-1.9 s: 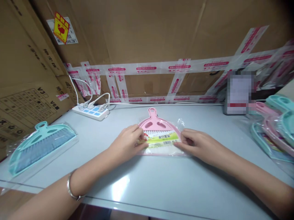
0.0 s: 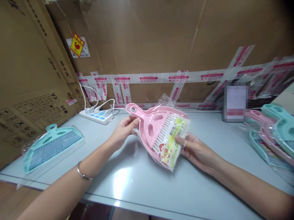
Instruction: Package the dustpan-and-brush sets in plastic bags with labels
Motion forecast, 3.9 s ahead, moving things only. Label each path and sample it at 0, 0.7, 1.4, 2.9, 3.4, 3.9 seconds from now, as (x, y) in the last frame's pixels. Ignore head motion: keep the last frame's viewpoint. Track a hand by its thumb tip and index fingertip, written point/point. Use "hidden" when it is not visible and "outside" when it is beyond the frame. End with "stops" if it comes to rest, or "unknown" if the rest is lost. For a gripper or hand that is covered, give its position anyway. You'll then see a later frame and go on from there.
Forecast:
pink dustpan: (158, 133) (169, 129) (144, 132) (130, 121) (135, 121) (126, 121)
pink brush with white bristles: (156, 128) (169, 126) (149, 129) (168, 125) stops
clear plastic bag: (160, 122) (122, 132) (60, 147) stops
green and white paper label: (173, 141) (186, 132) (200, 123) stops
bagged teal dustpan-and-brush set: (284, 125) (284, 125) (284, 125) (284, 125) (257, 118) (232, 111)
right hand: (173, 135)/(169, 130) (183, 131)/(184, 124) (201, 113)/(211, 107) (177, 138)/(166, 133) unknown

